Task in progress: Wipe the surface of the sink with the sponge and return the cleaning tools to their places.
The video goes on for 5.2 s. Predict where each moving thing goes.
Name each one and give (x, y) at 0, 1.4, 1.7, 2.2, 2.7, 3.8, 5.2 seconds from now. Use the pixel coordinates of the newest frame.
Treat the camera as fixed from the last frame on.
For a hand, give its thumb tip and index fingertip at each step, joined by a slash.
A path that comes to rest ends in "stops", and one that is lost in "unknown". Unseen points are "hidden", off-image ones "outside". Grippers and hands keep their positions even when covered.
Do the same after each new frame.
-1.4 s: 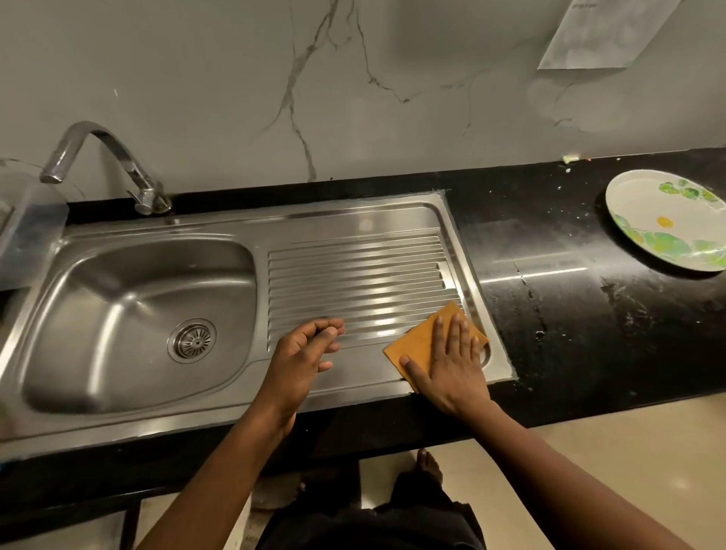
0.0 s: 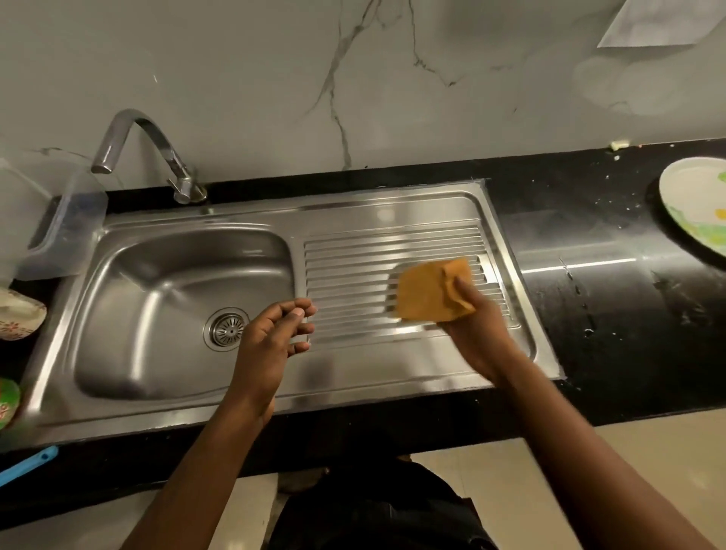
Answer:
orange sponge cloth: (433, 290) (322, 299) (455, 238) (454, 249) (317, 260) (457, 218) (454, 174)
left hand: (294, 313)/(309, 304) (295, 275)/(310, 268) (317, 273)/(332, 268) (324, 270)/(338, 266) (292, 265)/(305, 261) (315, 259)/(328, 254) (305, 263)/(318, 255)
right hand: (454, 279)/(430, 280) (317, 287)/(307, 298) (453, 235)/(440, 238) (427, 264)/(445, 241) (292, 297)/(295, 270) (431, 227)/(447, 212) (453, 172)/(442, 179)

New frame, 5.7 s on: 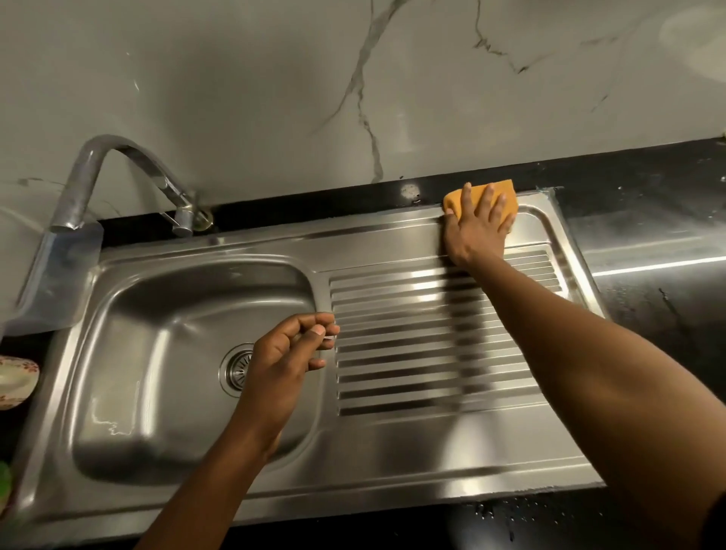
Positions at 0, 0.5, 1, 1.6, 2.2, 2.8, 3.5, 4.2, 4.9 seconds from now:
orange sponge cloth: (481, 202) (308, 234) (259, 282) (369, 273) (328, 262) (104, 281) (100, 259) (101, 260) (52, 402)
clear plastic container: (48, 270) (48, 270) (48, 270) (48, 270) (48, 270) (48, 270) (44, 252) (26, 234) (32, 242)
left hand: (312, 329)/(330, 319) (248, 347)/(267, 336) (200, 372)/(219, 359) (209, 404)/(226, 388) (124, 401)/(154, 385) (30, 387)/(46, 375) (15, 313)/outside outside (10, 298)/outside
right hand: (449, 209)/(471, 188) (279, 259)/(288, 226) (264, 254)/(267, 256) (338, 300)/(368, 251) (324, 279)/(342, 251) (113, 297)/(113, 265) (107, 266)/(113, 247) (70, 284)/(67, 267) (69, 408)/(48, 399)

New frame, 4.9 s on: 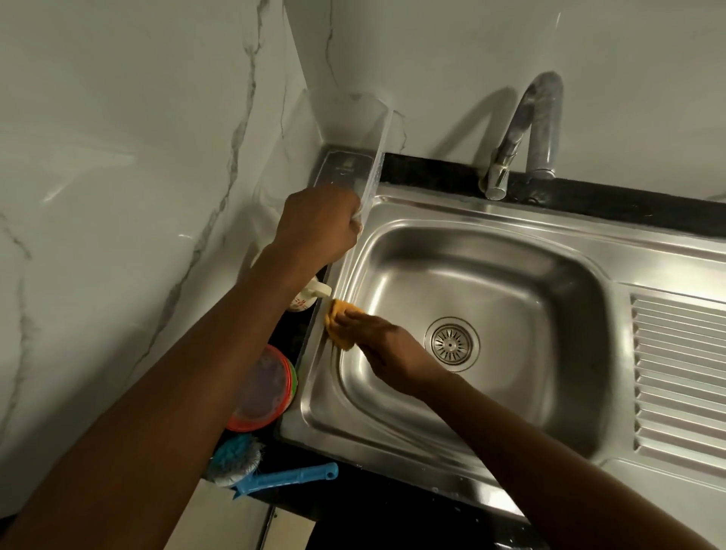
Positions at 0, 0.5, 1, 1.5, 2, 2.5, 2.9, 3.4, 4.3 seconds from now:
orange sponge cloth: (341, 323) (376, 276) (334, 336) (334, 405) (444, 456) (414, 454) (392, 453) (547, 504) (663, 484)
clear plastic container: (335, 159) (330, 177) (329, 180) (329, 188) stops
left hand: (357, 215)/(346, 220) (349, 231)/(342, 227) (348, 274)/(346, 234) (334, 345)/(326, 324) (335, 382)/(331, 363) (339, 399)/(335, 380) (368, 417)/(368, 400) (460, 440)/(458, 428) (512, 451)/(514, 441)
right hand: (356, 335)/(337, 319) (391, 278)/(379, 256) (350, 362)/(328, 336) (360, 430)/(333, 416) (470, 457)/(439, 449) (347, 450)/(321, 443) (427, 471)/(381, 459) (597, 535)/(537, 513) (702, 463)/(668, 435)

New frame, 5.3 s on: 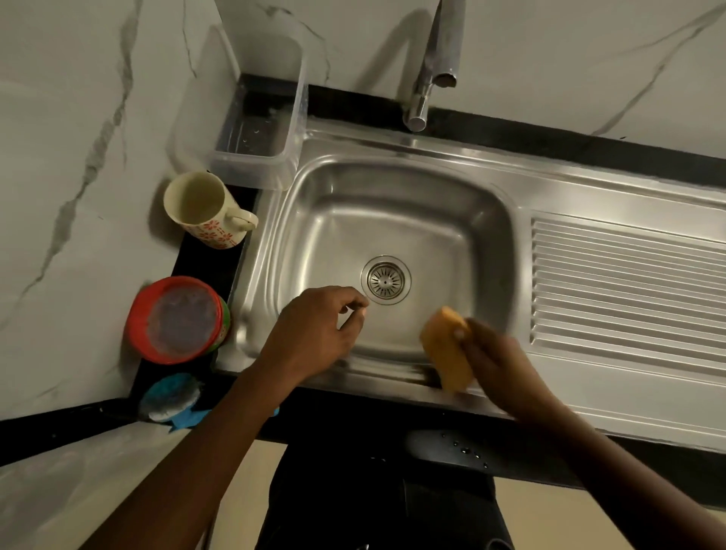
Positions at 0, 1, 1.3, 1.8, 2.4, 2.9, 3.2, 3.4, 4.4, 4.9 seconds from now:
orange sponge cloth: (447, 348) (445, 177) (326, 182) (295, 251) (337, 320) (326, 229) (318, 284) (338, 313) (336, 207) (391, 223)
left hand: (364, 308)/(367, 302) (341, 272)/(344, 266) (320, 277)/(322, 269) (313, 294)/(317, 286) (307, 293)/(315, 286) (300, 298)/(310, 287) (310, 303)/(320, 292) (316, 303)/(325, 297) (335, 298)/(342, 288) (347, 290)/(353, 282)
right hand: (450, 335)/(448, 339) (398, 191)/(412, 180) (307, 195)/(312, 193) (296, 267)/(299, 242) (354, 310)/(329, 317) (328, 258)/(318, 226) (337, 312)/(308, 298) (354, 341)/(337, 327) (368, 223)/(328, 216) (400, 245)/(377, 217)

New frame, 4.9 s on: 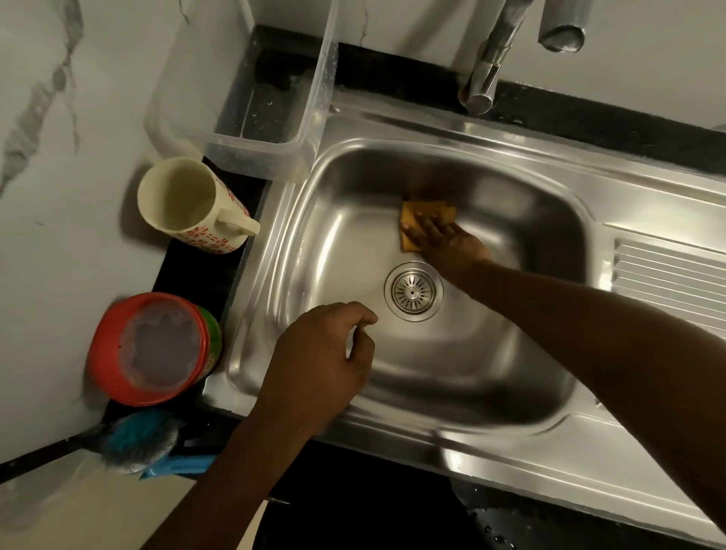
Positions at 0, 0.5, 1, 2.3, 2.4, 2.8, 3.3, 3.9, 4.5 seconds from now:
orange sponge cloth: (425, 225) (501, 260) hidden hidden (541, 241) (531, 332) (415, 395) (447, 304) (388, 385)
left hand: (366, 328)/(376, 313) (379, 348)/(391, 333) (395, 347)/(409, 334) (420, 346)/(435, 333) (416, 352)/(432, 339) (403, 360)/(418, 347) (382, 350)/(397, 338) (354, 321)/(371, 302) (352, 325)/(368, 305)
right hand: (433, 252)/(410, 217) (487, 290)/(493, 254) (467, 394)/(479, 391) unknown

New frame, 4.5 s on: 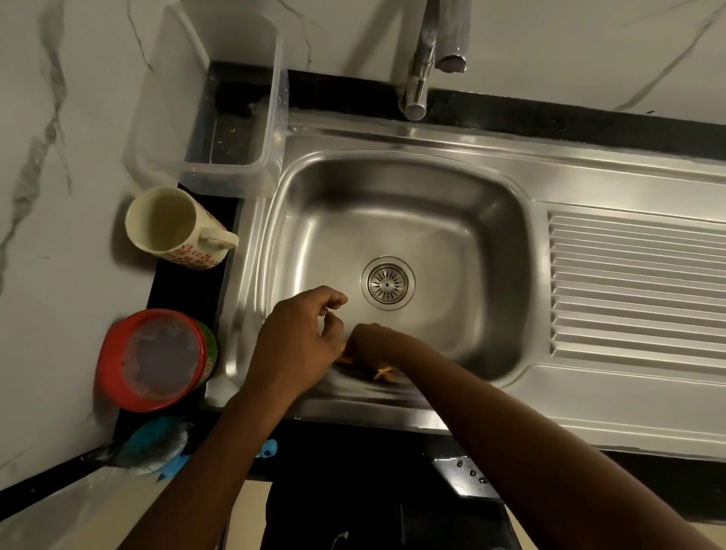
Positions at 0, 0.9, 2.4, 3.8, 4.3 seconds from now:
orange sponge cloth: (374, 369) (435, 209) (349, 291) (213, 100) (209, 109)
left hand: (332, 314)/(344, 295) (324, 304)/(336, 279) (314, 280)/(313, 259) (150, 93)/(172, 87) (174, 88)/(169, 79)
right hand: (344, 356)/(360, 362) (427, 218)/(429, 210) (375, 273)/(343, 252) (211, 54)/(193, 68) (160, 28)/(176, 61)

